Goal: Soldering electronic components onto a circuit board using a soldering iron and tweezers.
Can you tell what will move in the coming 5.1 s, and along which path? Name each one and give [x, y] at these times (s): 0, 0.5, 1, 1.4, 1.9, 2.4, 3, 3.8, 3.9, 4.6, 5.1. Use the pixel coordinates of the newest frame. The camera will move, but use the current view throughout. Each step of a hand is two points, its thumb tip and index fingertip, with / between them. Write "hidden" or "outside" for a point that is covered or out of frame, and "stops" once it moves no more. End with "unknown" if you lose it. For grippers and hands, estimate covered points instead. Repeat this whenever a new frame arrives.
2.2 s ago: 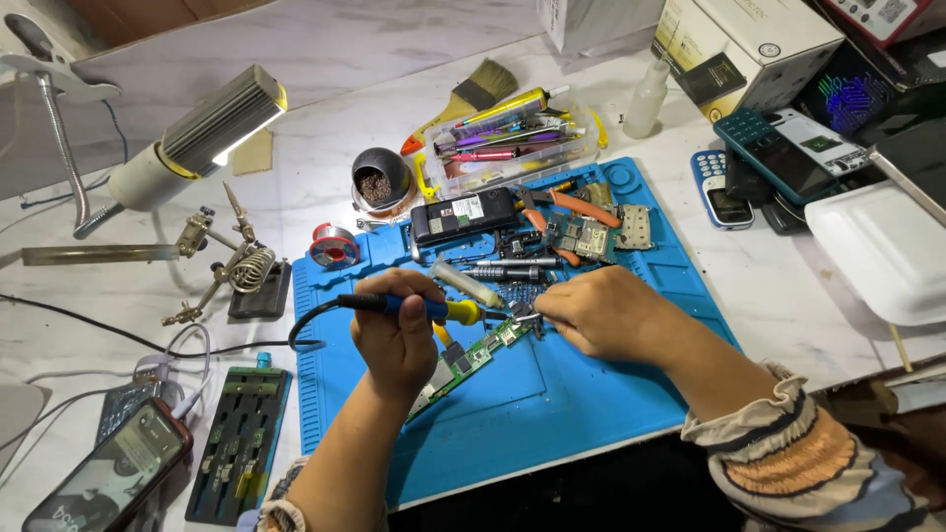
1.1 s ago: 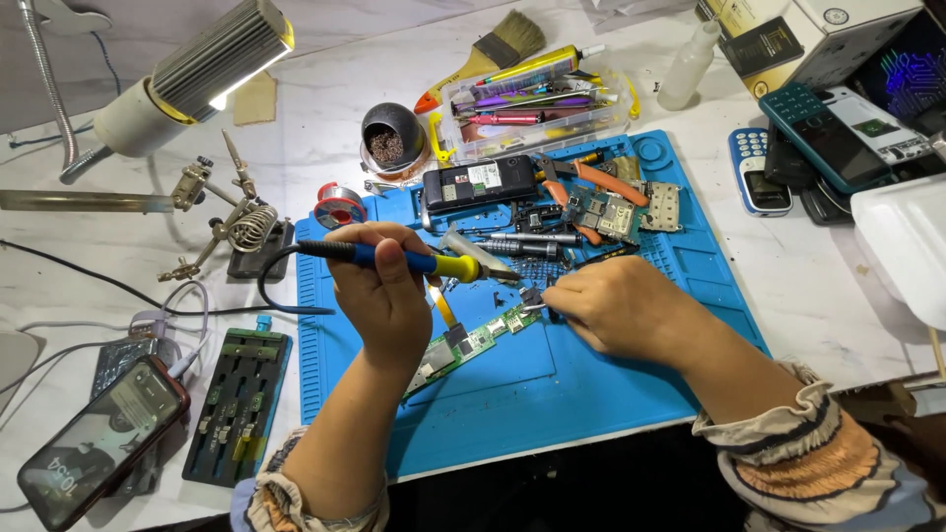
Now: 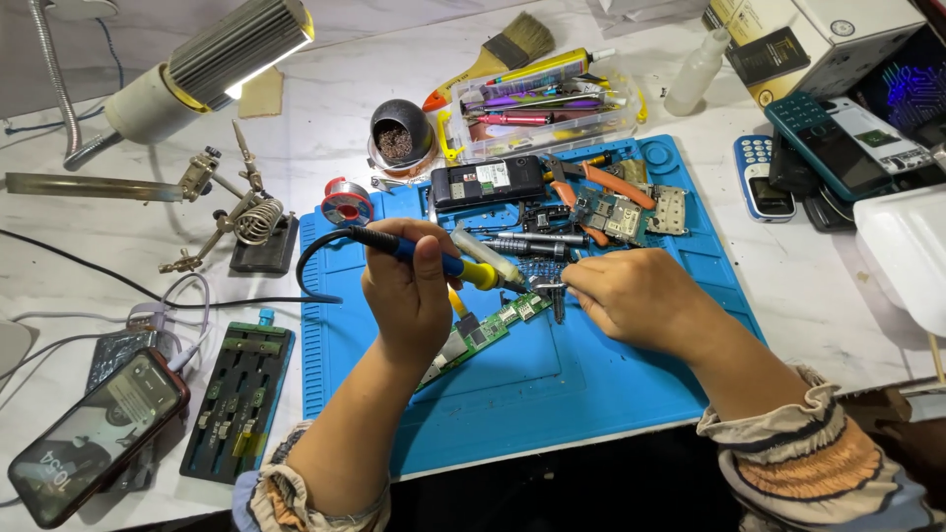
blue and yellow soldering iron: [449, 265] [451, 263] [450, 261] [443, 258] [425, 248] [429, 257] [443, 260] [445, 265] stops
left hand: [424, 241]/[428, 236] [428, 240]/[432, 235] [429, 237]/[434, 234] [421, 238]/[426, 235] [399, 224]/[406, 222] [398, 229]/[405, 226] [419, 237]/[423, 232] [434, 246]/[437, 239] stops

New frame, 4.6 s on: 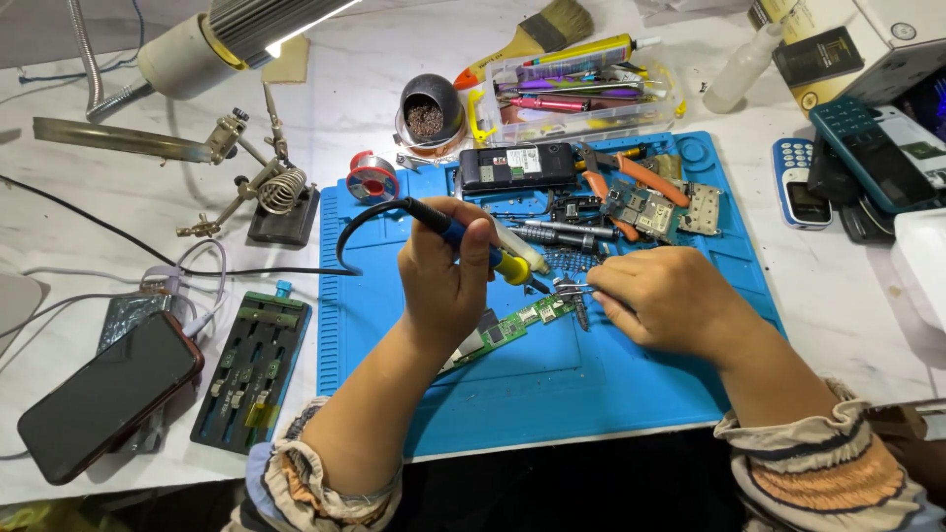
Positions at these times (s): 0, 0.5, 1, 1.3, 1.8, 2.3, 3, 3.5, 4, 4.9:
blue and yellow soldering iron: [480, 248] [485, 252] [485, 252] [487, 255] [486, 252] [485, 254] [468, 248] [472, 247] [474, 246] [466, 234]
left hand: [479, 225]/[479, 218] [481, 224]/[481, 218] [479, 226]/[483, 220] [480, 227]/[484, 223] [480, 228]/[484, 224] [478, 229]/[482, 223] [457, 227]/[455, 221] [455, 219]/[461, 217] [458, 218]/[461, 216] [439, 200]/[448, 203]
right hand: [596, 286]/[610, 298] [600, 280]/[619, 299] [594, 283]/[614, 304] [591, 288]/[608, 300] [596, 285]/[609, 295] [599, 284]/[612, 296] [607, 294]/[601, 278] [593, 289]/[602, 294] [589, 287]/[594, 291] [597, 288]/[593, 285]

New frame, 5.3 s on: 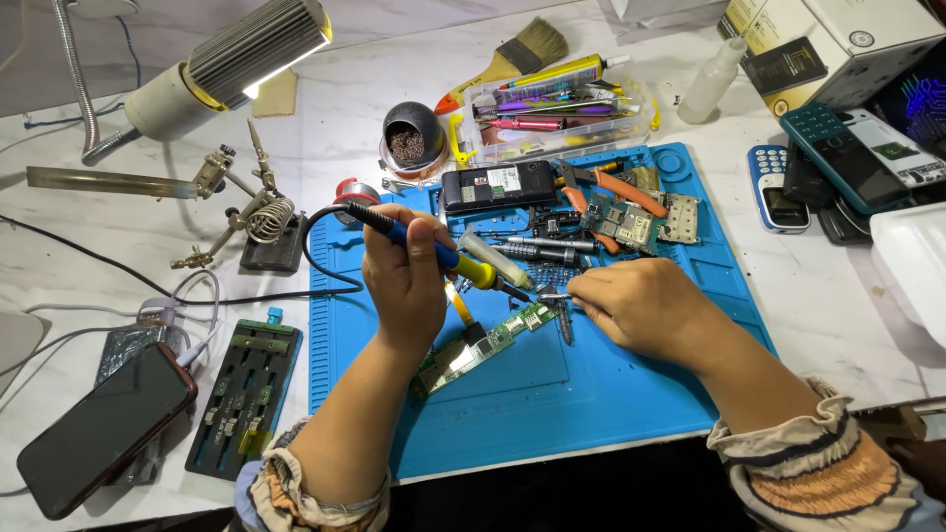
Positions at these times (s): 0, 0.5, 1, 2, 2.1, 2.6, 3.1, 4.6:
blue and yellow soldering iron: [442, 254] [447, 255] [453, 263] [456, 264] [454, 265] [457, 264] [465, 274] [451, 271]
left hand: [415, 223]/[422, 226] [419, 226]/[426, 227] [428, 236]/[433, 235] [437, 239]/[441, 236] [436, 239]/[441, 237] [441, 242]/[444, 236] [458, 249]/[460, 243] [455, 250]/[455, 249]
right hand: [579, 297]/[579, 300] [579, 297]/[579, 301] [581, 297]/[577, 297] [585, 299]/[582, 294] [583, 305]/[579, 294] [581, 297]/[579, 302] [585, 301]/[565, 294] [576, 319]/[572, 310]

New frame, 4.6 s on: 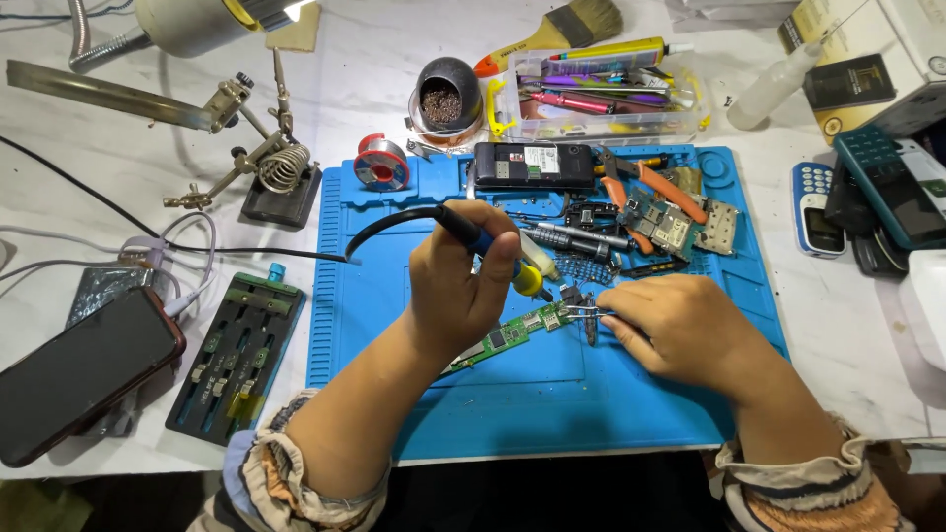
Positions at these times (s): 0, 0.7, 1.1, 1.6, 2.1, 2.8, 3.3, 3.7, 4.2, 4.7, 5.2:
blue and yellow soldering iron: [501, 257] [501, 262] [504, 262] [506, 264] [514, 267] [523, 279] [522, 291] [525, 292] [520, 288] stops
metal tweezers: [593, 310] [595, 298] [586, 305] [586, 307] [591, 297] [595, 290] stops
left hand: [510, 235]/[507, 232] [504, 236]/[507, 235] [509, 235]/[509, 237] [511, 238]/[514, 237] [515, 239]/[518, 238] [526, 265]/[517, 264] [537, 286]/[525, 285] [540, 286]/[527, 286] [528, 278]/[515, 280] [522, 272]/[510, 273] [524, 270]/[512, 272]
right hand: [605, 319]/[600, 309] [610, 302]/[608, 300] [600, 308]/[598, 307] [604, 310]/[605, 315] [611, 303]/[609, 305] [617, 294]/[597, 284] [615, 293]/[592, 278] [614, 294]/[595, 283] stops

